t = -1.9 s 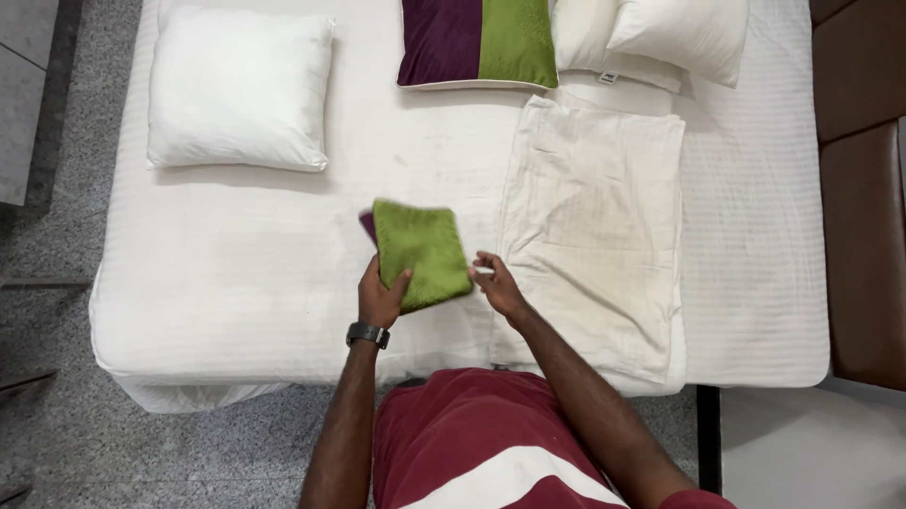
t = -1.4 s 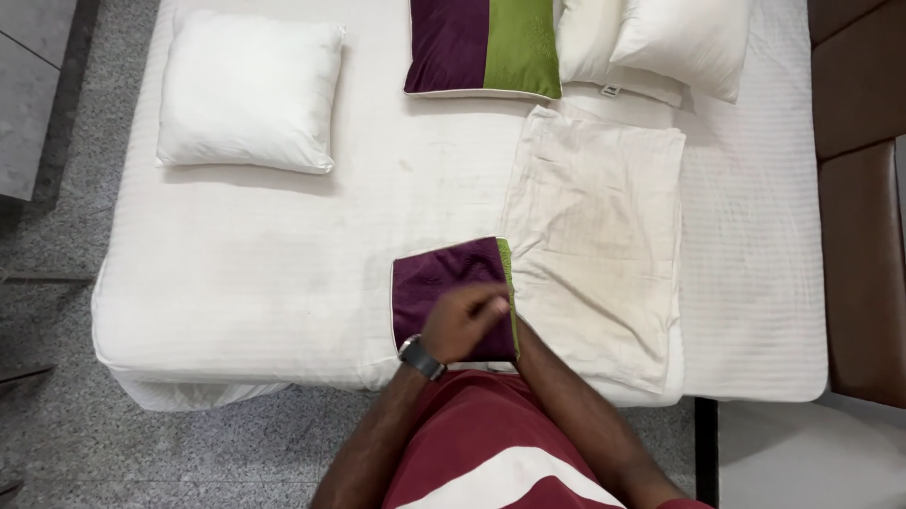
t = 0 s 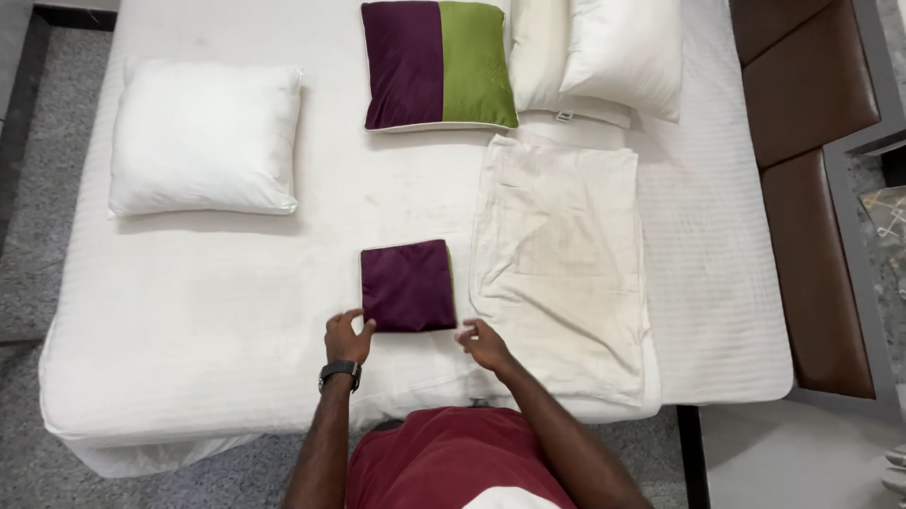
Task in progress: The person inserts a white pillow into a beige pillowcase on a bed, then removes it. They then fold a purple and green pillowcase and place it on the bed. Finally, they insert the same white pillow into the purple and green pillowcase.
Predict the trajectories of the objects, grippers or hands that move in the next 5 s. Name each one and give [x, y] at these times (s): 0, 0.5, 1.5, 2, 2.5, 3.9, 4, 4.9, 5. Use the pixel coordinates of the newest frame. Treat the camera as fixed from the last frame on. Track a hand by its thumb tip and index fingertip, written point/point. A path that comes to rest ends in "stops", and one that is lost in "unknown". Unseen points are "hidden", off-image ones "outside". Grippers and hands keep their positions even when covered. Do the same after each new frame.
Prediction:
folded purple and green pillowcase: [408, 287] [408, 285] [425, 364] [419, 350] [361, 327] [223, 298] stops
purple and green cushion cover with beige satin back: [439, 66] [439, 66] [439, 66] [439, 66] [439, 66] [428, 52] [427, 51] [400, 240] [388, 237]
left hand: [374, 315]/[363, 304] [391, 337]/[379, 324] [391, 395]/[379, 394] [391, 351]/[374, 350] [320, 319]/[293, 299] [368, 111]/[370, 122] [374, 116]/[374, 127] [266, 310]/[293, 297] [246, 300]/[275, 314]
right hand: [454, 327]/[463, 313] [441, 330]/[447, 316] [476, 386]/[477, 393] [438, 334]/[448, 324] [383, 313]/[386, 305] [455, 290]/[468, 246] [454, 290]/[467, 247] [465, 225]/[484, 174] [454, 240]/[470, 186]

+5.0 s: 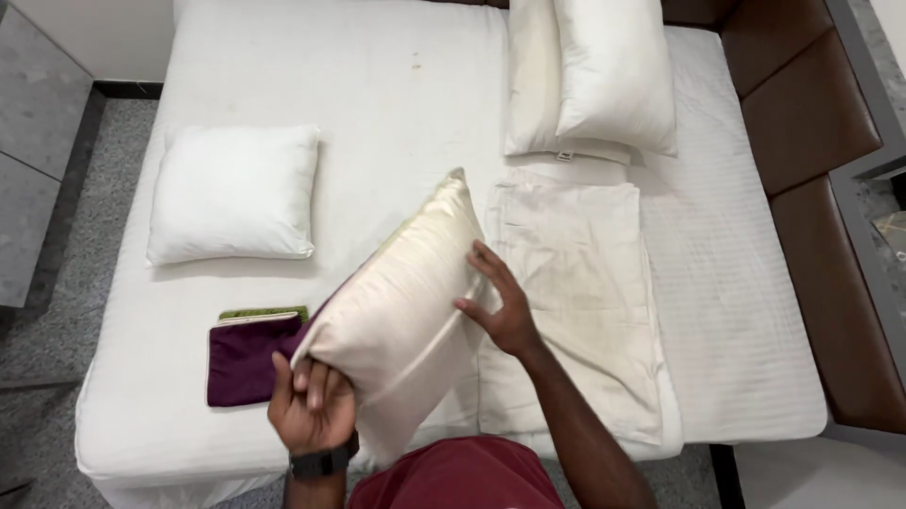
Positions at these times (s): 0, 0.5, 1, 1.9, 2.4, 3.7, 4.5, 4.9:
purple and green cushion cover with beige satin back: [396, 304] [396, 313] [401, 326] [397, 353] [396, 355] [402, 321] [397, 332] [393, 343]
left hand: [271, 365]/[296, 377] [378, 371]/[352, 354] [358, 338]/[354, 343] [390, 320]/[398, 324] [401, 343]/[390, 327] [407, 353]/[405, 328] [385, 337]/[382, 338] [417, 340]/[415, 332]
right hand: [457, 305]/[469, 255] [445, 408]/[443, 357] [477, 351]/[486, 335] [391, 348]/[397, 341] [406, 332]/[407, 333] [422, 352]/[424, 350] [466, 323]/[472, 325] [431, 341]/[437, 344]

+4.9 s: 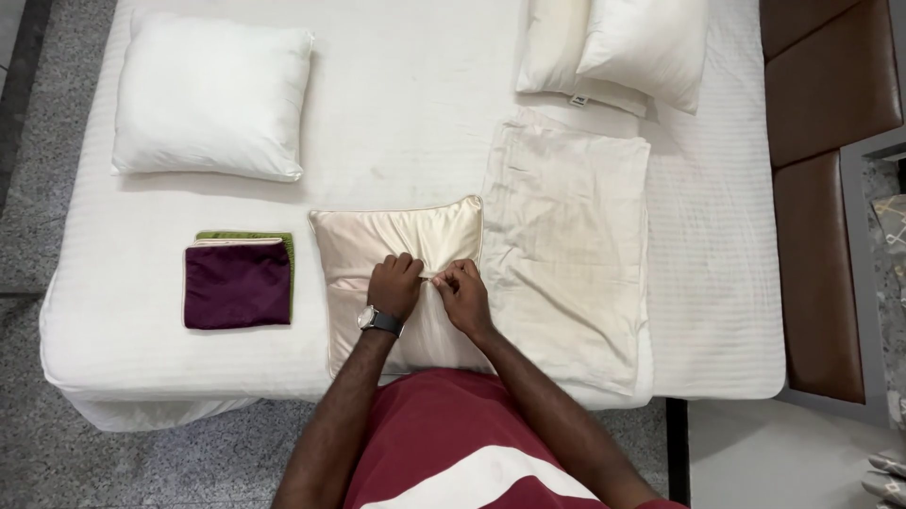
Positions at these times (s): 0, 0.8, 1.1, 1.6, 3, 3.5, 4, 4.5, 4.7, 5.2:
purple and green cushion cover with beige satin back: [403, 276] [388, 278] [400, 278] [415, 279] [392, 270] [377, 267] [378, 265] [413, 253] [401, 268] [465, 271]
small white pillow insert: hidden hidden hidden hidden [434, 289] [440, 294] [447, 296] [440, 294] [448, 304] [448, 311]
left hand: [418, 277]/[417, 269] [368, 262]/[370, 256] [426, 285]/[423, 286] [386, 277]/[396, 250] [395, 257]/[406, 231] [416, 246]/[416, 245] [433, 245]/[431, 244] [387, 268]/[387, 224] [353, 286]/[325, 237] [394, 283]/[409, 266]
right hand: [434, 278]/[440, 282] [555, 296]/[557, 297] [451, 289]/[484, 244] [477, 284]/[466, 236] [468, 268]/[471, 240] [464, 274]/[468, 235] [461, 276]/[477, 245] [478, 252]/[477, 261] [481, 271]/[486, 279] [490, 299]/[488, 297]

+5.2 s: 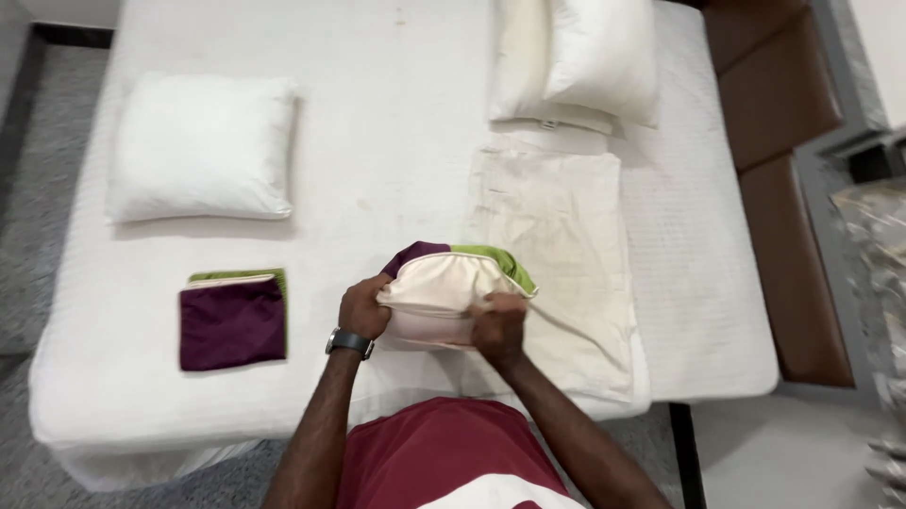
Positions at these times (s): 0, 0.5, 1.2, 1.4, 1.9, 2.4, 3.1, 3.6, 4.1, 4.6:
purple and green cushion cover with beige satin back: [450, 286] [456, 265] [462, 280] [466, 298] [465, 301] [474, 303] [472, 298] [459, 276] [479, 279] [463, 281]
small white pillow insert: [436, 325] [482, 300] [443, 327] [439, 340] [432, 351] [432, 357] [426, 358] [455, 332] [452, 346] [433, 360]
left hand: [383, 301]/[396, 284] [415, 299]/[419, 283] [392, 329]/[409, 313] [388, 321]/[400, 303] [401, 340]/[422, 288] [405, 331]/[429, 308] [424, 341]/[438, 289] [422, 265]/[425, 265] [475, 297]/[471, 270] [444, 278]/[441, 278]
right hand: [476, 311]/[473, 309] [427, 334]/[425, 308] [430, 334]/[426, 314] [417, 367]/[427, 347] [428, 377]/[410, 355] [431, 381]/[437, 330] [428, 365]/[428, 341] [435, 376]/[431, 370] [429, 401]/[420, 363] [455, 329]/[446, 316]

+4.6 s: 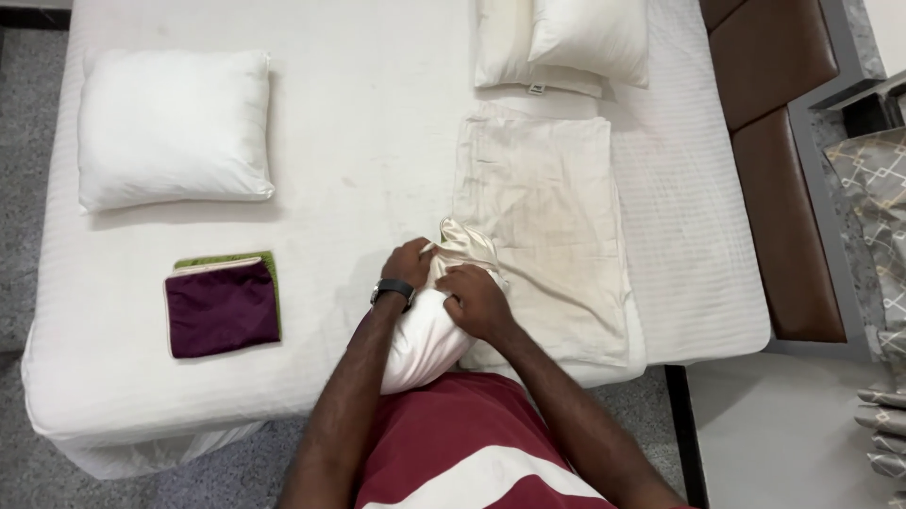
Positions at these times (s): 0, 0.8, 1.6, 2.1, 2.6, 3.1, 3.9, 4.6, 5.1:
purple and green cushion cover with beige satin back: [456, 250] [416, 251] [417, 199] [416, 203] [380, 213] [383, 243] [365, 220] [339, 242] [342, 245]
small white pillow insert: [429, 332] [450, 296] [460, 242] [468, 293] [418, 298] [445, 315] [407, 297] [400, 322] [384, 333]
left hand: [435, 248]/[432, 248] [473, 286]/[445, 248] [474, 291]/[464, 278] [464, 245]/[440, 207] [365, 208]/[352, 209] [327, 227]/[310, 208] [368, 209]/[352, 210] [377, 266]/[312, 256] [331, 300]/[326, 283]
right hand: [448, 299]/[439, 287] [496, 266]/[503, 252] [441, 257]/[473, 199] [464, 252]/[467, 237] [446, 307]/[453, 302] [472, 295]/[469, 290] [416, 278]/[414, 277] [428, 299]/[422, 289] [397, 313]/[399, 287]

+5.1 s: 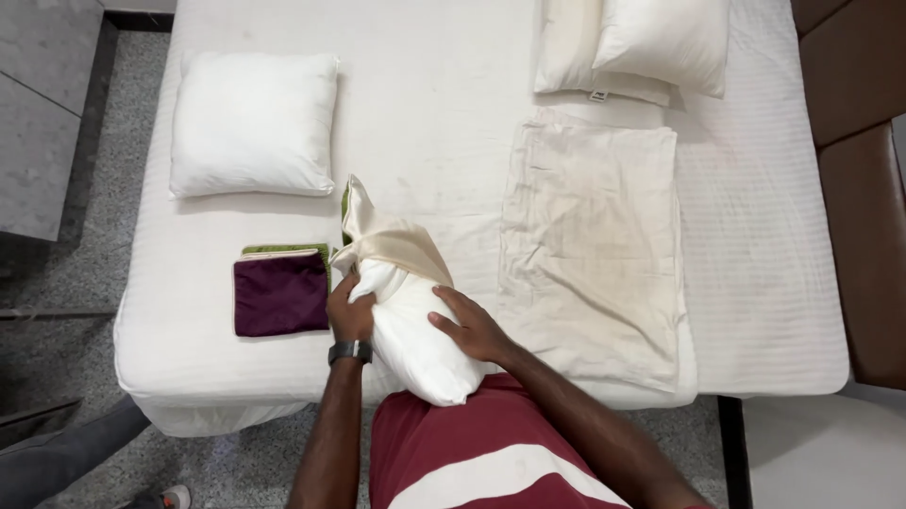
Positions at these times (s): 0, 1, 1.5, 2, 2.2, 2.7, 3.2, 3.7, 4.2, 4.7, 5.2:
purple and green cushion cover with beige satin back: [385, 243] [419, 319] [463, 311] [466, 331] [473, 317] [464, 297] [472, 290] [487, 302] [470, 290] [498, 267] [471, 283]
small white pillow insert: [418, 332] [360, 261] [405, 248] [437, 251] [431, 240] [433, 233] [427, 226] [447, 230] [442, 222] [455, 213] [421, 232]
left hand: [371, 295]/[368, 279] [357, 320]/[341, 294] [436, 331]/[414, 284] [446, 321]/[430, 287] [456, 302]/[438, 272] [442, 265]/[426, 261] [437, 276]/[435, 238] [448, 290]/[460, 263] [438, 265]/[426, 253] [479, 272]/[463, 228] [437, 272]/[420, 254]
right hand: [432, 313]/[436, 288] [490, 324]/[489, 294] [477, 281]/[484, 249] [493, 341]/[485, 318] [465, 316]/[479, 266] [464, 279]/[476, 280] [472, 324]/[491, 246] [480, 302]/[491, 271] [466, 347]/[485, 276] [490, 283]/[509, 258] [563, 262]/[553, 258]

